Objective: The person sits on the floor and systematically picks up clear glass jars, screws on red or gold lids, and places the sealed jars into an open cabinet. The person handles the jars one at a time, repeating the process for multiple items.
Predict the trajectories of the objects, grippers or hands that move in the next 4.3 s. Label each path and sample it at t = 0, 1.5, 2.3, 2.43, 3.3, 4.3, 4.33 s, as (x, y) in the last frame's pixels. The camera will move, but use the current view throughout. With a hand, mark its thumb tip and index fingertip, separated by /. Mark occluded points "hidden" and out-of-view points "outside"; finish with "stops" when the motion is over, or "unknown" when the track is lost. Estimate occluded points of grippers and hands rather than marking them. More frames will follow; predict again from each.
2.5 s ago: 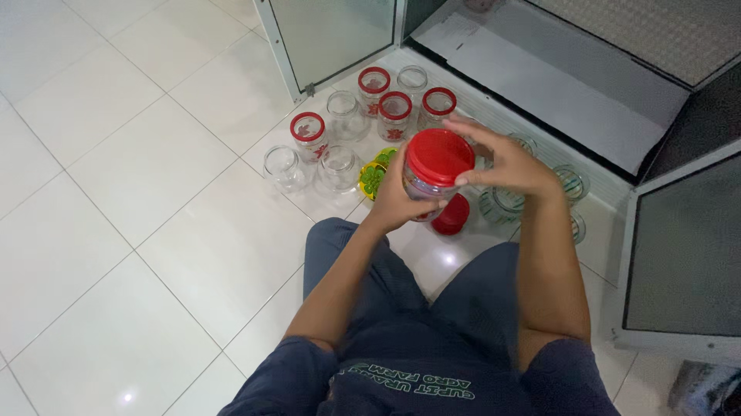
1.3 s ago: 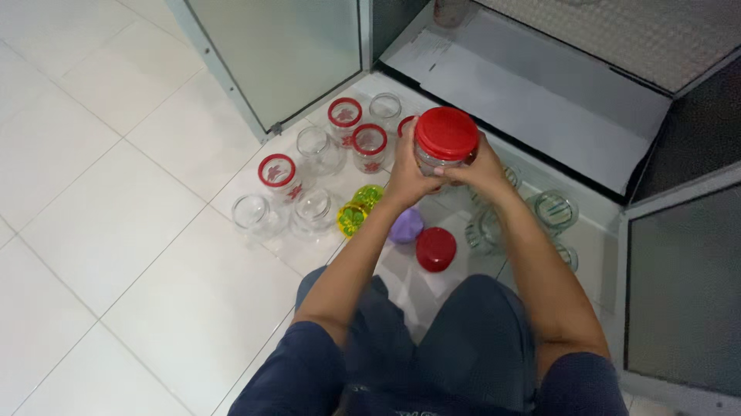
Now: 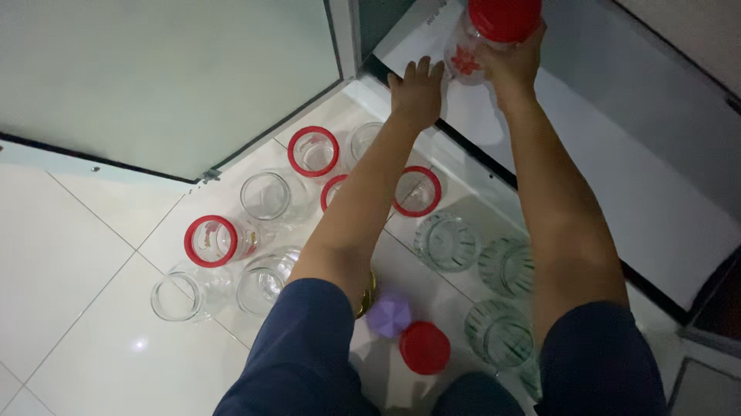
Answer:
glass jar with red lid: (491, 37) (460, 14) (439, 22) stops
left hand: (432, 97)/(439, 63) (429, 122)/(430, 97) (464, 173)/(452, 147) (467, 208)/(458, 182) (401, 300)/(388, 285) (397, 307)/(391, 301) (397, 306)/(390, 301)
right hand: (475, 49)/(525, 10) (446, 38)/(497, 3) (490, 143)/(495, 117) (491, 162)/(494, 137) (427, 294)/(424, 278) (402, 346)/(407, 302) (403, 350)/(408, 303)

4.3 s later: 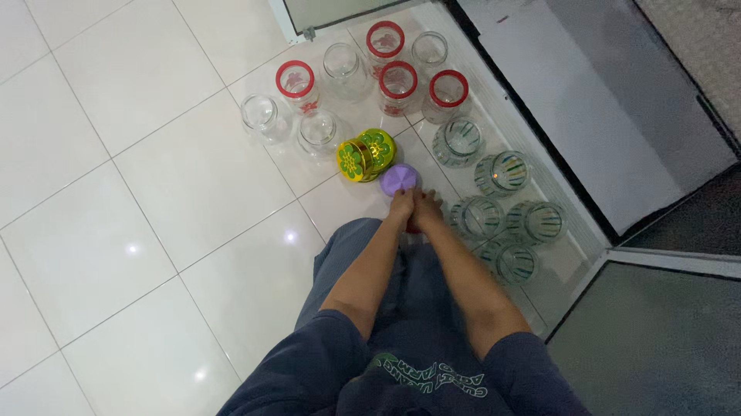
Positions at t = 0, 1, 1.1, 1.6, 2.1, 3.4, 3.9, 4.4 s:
red-rimmed glass jar with flower print: (397, 88) (397, 88) (397, 88) (397, 88) (397, 88) (395, 82) (400, 75) (423, 70)
red plastic lid: (415, 216) (424, 204) (425, 202) (427, 181) (421, 120) (409, 88) (422, 81) (454, 78)
left hand: (411, 185)/(404, 188) (417, 185)/(411, 190) (418, 184)/(414, 189) (415, 177)/(415, 181) (392, 125)/(389, 124) (406, 99)/(377, 66) (412, 96)/(384, 56) (437, 92)/(411, 43)
right hand: (403, 220)/(419, 189) (408, 224)/(424, 181) (410, 216)/(426, 178) (419, 194)/(439, 161) (412, 143)/(437, 102) (408, 96)/(412, 78) (425, 86)/(425, 68) (457, 93)/(452, 56)

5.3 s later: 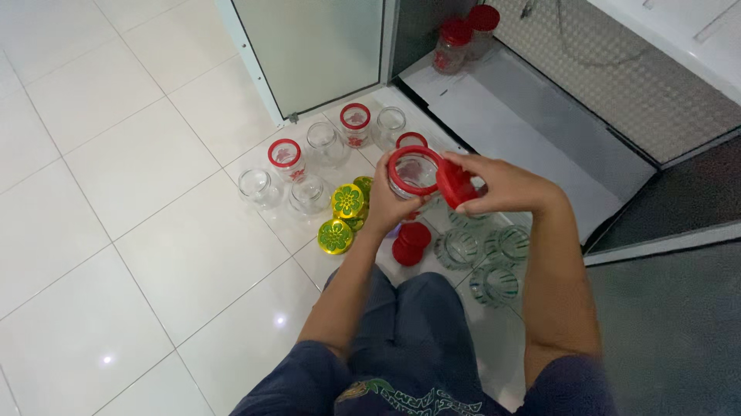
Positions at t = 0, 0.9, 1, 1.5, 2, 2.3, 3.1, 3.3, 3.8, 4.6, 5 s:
red-rimmed glass jar with flower print: (413, 176) (430, 204) (430, 204) (430, 203) (430, 202) (429, 203) (428, 175) (429, 169) (431, 143) (430, 108) (427, 92)
red plastic lid: (455, 185) (438, 192) (438, 192) (439, 189) (439, 189) (438, 190) (434, 162) (435, 157) (438, 136) (435, 95) (432, 82)
left hand: (429, 198)/(399, 151) (449, 231)/(416, 173) (450, 230)/(415, 172) (451, 229)/(419, 172) (453, 228)/(417, 173) (450, 227)/(417, 175) (445, 189)/(409, 147) (444, 181)/(411, 141) (440, 154)/(418, 112) (415, 114)/(413, 85) (407, 102)/(410, 79)
right hand: (461, 215)/(445, 152) (460, 235)/(426, 166) (458, 235)/(424, 165) (454, 229)/(431, 164) (450, 228)/(431, 162) (445, 225)/(426, 162) (437, 194)/(433, 140) (436, 185)/(438, 133) (432, 153)/(445, 111) (427, 106)/(445, 70) (425, 89)/(442, 56)

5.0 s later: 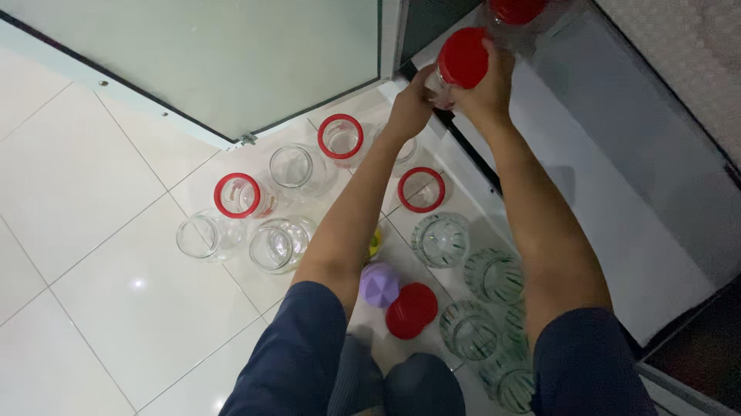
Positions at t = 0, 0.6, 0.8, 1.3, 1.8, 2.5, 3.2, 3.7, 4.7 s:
red-rimmed glass jar with flower print: (456, 73) (450, 57) (448, 57) (447, 60) (452, 99) stops
red plastic lid: (465, 58) (457, 41) (455, 41) (453, 41) (464, 68) stops
red plastic lid: (417, 304) (417, 304) (417, 304) (417, 304) (417, 304) (417, 304) (415, 323) (408, 318) (415, 309)
left hand: (425, 101)/(432, 67) (431, 93)/(429, 57) (433, 91)/(430, 53) (431, 101)/(428, 77) (427, 142)/(423, 119) (420, 250)/(416, 232) (401, 308)/(403, 297) (402, 308)/(405, 307) (403, 303)/(410, 299)
right hand: (452, 87)/(485, 38) (447, 72)/(475, 28) (448, 68)/(468, 23) (451, 78)/(479, 34) (453, 131)/(485, 90) (445, 239)/(461, 209) (413, 311)/(417, 299) (407, 319)/(408, 298) (406, 324)/(416, 286)

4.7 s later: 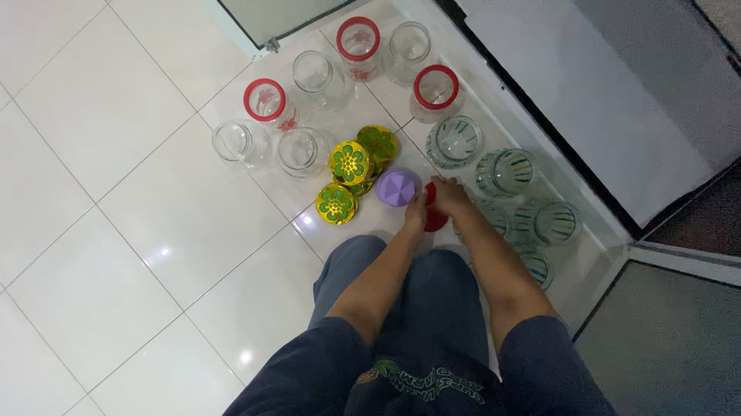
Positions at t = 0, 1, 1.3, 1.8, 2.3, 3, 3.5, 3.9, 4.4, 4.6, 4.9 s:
red-rimmed glass jar with flower print: (435, 94) (435, 94) (435, 94) (439, 79) (439, 79) (454, 61) (473, 70) (477, 93) (482, 125) (488, 150) (489, 159)
red plastic lid: (433, 196) (451, 137) (462, 98) (465, 68) (464, 63) (496, 47) (539, 56) (542, 90) (536, 129) (521, 150) (511, 171)
left hand: (423, 188)/(429, 189) (417, 138)/(413, 133) (431, 116)/(408, 100) (437, 100)/(409, 66) (443, 100)/(417, 59) (463, 87)/(430, 39) (484, 109)/(449, 43) (500, 156)/(464, 67) (502, 190)/(461, 102) (506, 212)/(473, 125) (511, 225)/(475, 135)
right hand: (425, 209)/(434, 176) (441, 143)/(445, 118) (450, 92)/(457, 75) (464, 53)/(468, 45) (466, 50)/(468, 41) (503, 36)/(500, 12) (544, 51)/(547, 11) (538, 89)/(549, 36) (511, 158)/(528, 90) (503, 190)/(503, 109) (496, 211)/(495, 127)

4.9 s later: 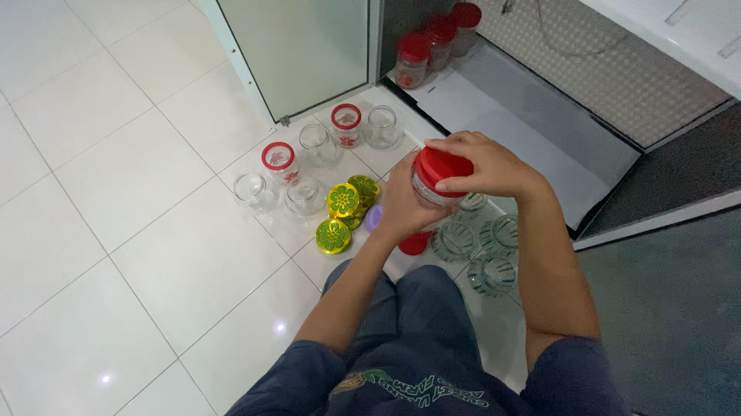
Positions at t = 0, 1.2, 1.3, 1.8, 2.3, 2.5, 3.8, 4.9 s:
red-rimmed glass jar with flower print: (437, 185) (460, 183) (466, 179) (461, 166) (412, 152) (410, 149) (487, 79) (502, 53)
red plastic lid: (445, 168) (459, 165) (463, 161) (459, 152) (424, 141) (421, 140) (501, 78) (514, 46)
left hand: (455, 210)/(419, 151) (481, 206)/(444, 151) (487, 201)/(449, 146) (487, 189)/(448, 134) (438, 179)/(401, 129) (431, 170)/(395, 126) (477, 127)/(460, 79) (464, 121)/(454, 90)
right hand: (439, 190)/(431, 145) (458, 186)/(446, 148) (463, 181)/(451, 143) (456, 172)/(452, 133) (417, 171)/(439, 110) (417, 171)/(442, 116) (484, 93)/(510, 83) (495, 59)/(529, 48)

